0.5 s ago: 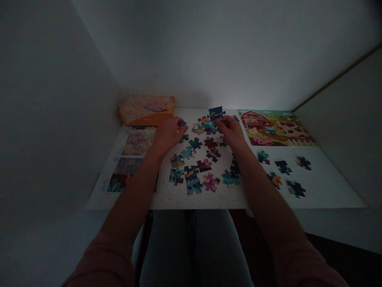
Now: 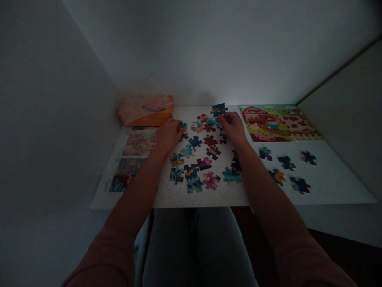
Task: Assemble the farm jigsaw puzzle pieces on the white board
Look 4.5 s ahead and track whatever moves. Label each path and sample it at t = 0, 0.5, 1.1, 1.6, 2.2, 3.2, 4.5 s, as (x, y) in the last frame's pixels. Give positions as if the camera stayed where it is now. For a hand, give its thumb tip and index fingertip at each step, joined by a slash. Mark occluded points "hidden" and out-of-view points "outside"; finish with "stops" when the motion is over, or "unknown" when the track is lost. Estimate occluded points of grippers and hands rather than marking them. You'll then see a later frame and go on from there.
left hand: (182, 129)/(182, 126) (183, 128)/(182, 128) (181, 126)/(179, 121) stops

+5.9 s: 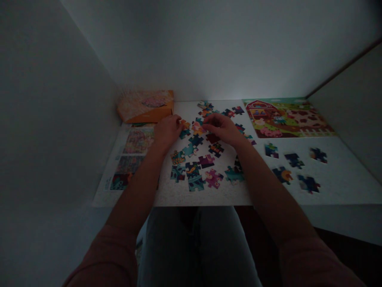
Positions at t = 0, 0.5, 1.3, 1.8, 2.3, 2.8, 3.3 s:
pink, orange and teal puzzle piece: (199, 126) (200, 123) (200, 122) (201, 122) (200, 118) hidden hidden
orange and teal puzzle piece: hidden hidden hidden hidden (183, 107) (193, 108) (193, 108)
left hand: (182, 125)/(181, 122) (185, 125)/(185, 122) (182, 124)/(181, 123) (195, 124)/(191, 122) (179, 112)/(179, 108) (179, 116)/(182, 113) (189, 126)/(191, 121)
right hand: (199, 127)/(204, 125) (199, 124)/(206, 122) (201, 121)/(207, 120) (200, 120)/(207, 120) (202, 122)/(204, 118) (201, 122)/(204, 122) (203, 118)/(206, 115)

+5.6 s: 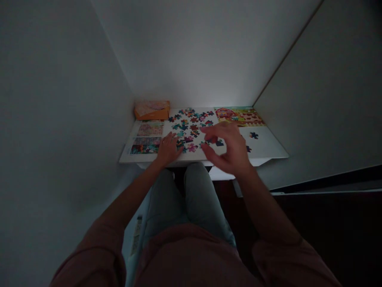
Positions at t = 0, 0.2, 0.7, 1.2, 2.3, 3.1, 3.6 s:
left hand: (183, 148)/(182, 139) (182, 149)/(180, 139) (183, 147)/(181, 136) (182, 147)/(180, 138) (186, 148)/(180, 137) (184, 149)/(177, 136) (184, 148)/(174, 137)
right hand: (202, 149)/(198, 137) (201, 144)/(207, 142) (200, 148)/(208, 147) (207, 148)/(207, 141) (205, 147)/(205, 138) (215, 153)/(210, 146) (246, 150)/(240, 145)

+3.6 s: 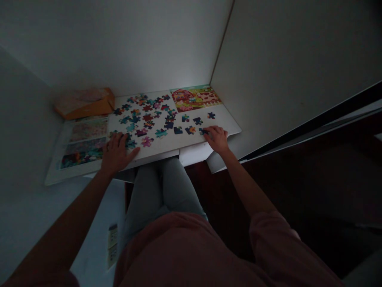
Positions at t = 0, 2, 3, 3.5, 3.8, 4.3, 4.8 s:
dark blue puzzle piece: (204, 131) (217, 125) stops
navy edge puzzle piece: (198, 121) (176, 136) (167, 140) stops
right hand: (205, 135)/(200, 130) (184, 141)/(183, 135) (187, 130)/(184, 126) (179, 134)/(175, 128) (173, 132)/(173, 123) (171, 130)/(171, 129) (176, 134)/(173, 131)

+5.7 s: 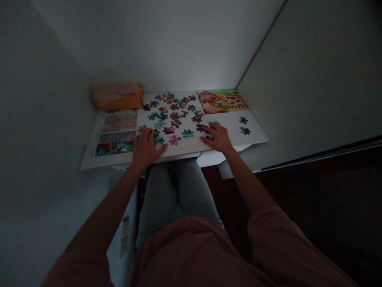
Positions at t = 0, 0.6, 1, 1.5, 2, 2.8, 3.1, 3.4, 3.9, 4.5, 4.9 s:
dark blue border puzzle piece: (201, 128) (196, 128) (193, 128) (188, 128) stops
teal puzzle piece: (188, 134) (188, 134) (188, 135) (236, 122) stops
dark teal puzzle piece: hidden hidden hidden (197, 118) (197, 118) (197, 118) (196, 119) (197, 120) (216, 118) (230, 124) (230, 124)
right hand: (201, 137)/(200, 128) (193, 138)/(191, 124) (190, 138)/(189, 135) (235, 124)/(236, 122) (233, 126)/(234, 120) (193, 131)/(195, 122) (194, 120)/(199, 119) (193, 119)/(199, 119) (218, 122)/(218, 119) (201, 138)/(201, 127) (196, 118)/(202, 114)

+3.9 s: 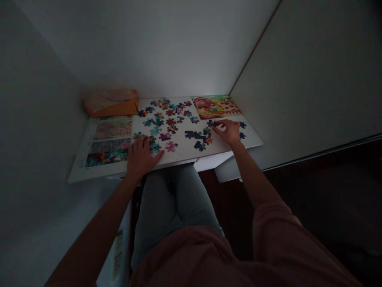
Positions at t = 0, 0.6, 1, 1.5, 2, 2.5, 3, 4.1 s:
pink puzzle piece: (171, 147) (171, 147) (171, 147) (171, 147) (171, 147) (171, 147) (166, 152) (230, 138)
dark teal puzzle piece: (212, 124) (225, 129) stops
dark green and teal puzzle piece: (195, 120) (195, 120) (194, 120) (190, 125) (194, 134) (183, 144) hidden (186, 145)
right hand: (213, 127)/(213, 124) (197, 143)/(197, 132) (192, 124)/(197, 119) (191, 128)/(190, 123) (189, 139)/(189, 131) (175, 153)/(176, 143) (168, 165)/(167, 149) (228, 141)/(227, 138)

